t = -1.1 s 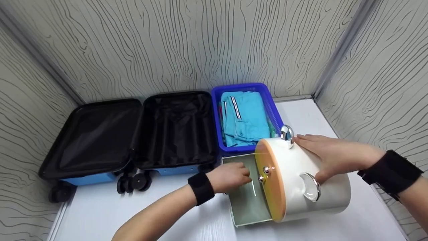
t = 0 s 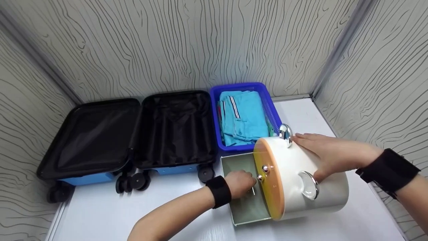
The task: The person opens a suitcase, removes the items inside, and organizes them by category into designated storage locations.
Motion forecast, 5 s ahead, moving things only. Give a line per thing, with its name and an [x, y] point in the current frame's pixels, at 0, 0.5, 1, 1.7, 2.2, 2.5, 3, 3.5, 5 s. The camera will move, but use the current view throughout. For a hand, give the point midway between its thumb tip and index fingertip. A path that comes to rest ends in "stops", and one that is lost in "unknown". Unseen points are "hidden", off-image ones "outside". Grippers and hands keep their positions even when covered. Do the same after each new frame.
pale green drawer with silver knob: [245, 198] [245, 198] [244, 188] [250, 187] [256, 187] [258, 187] [260, 191] stops
left hand: [252, 194] [226, 181] [229, 197] [241, 194] [254, 193] [259, 192] [262, 192] [262, 193] [179, 166]
right hand: [305, 164] [304, 164] [307, 163] [306, 164] [307, 164] [306, 164] [307, 163] [306, 164] [291, 142]

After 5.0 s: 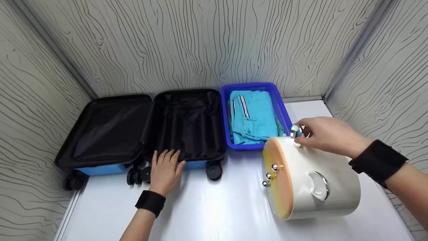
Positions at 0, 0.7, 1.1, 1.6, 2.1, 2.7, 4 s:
round white drawer cabinet with orange and yellow front: [310, 179] [327, 180] [330, 176] [335, 165] [337, 151] [333, 134] hidden
pale green drawer with silver knob: [267, 188] [288, 192] [298, 191] [314, 187] [322, 180] [329, 164] hidden
right hand: [300, 142] [319, 144] [326, 140] [333, 131] [331, 127] [331, 121] unknown

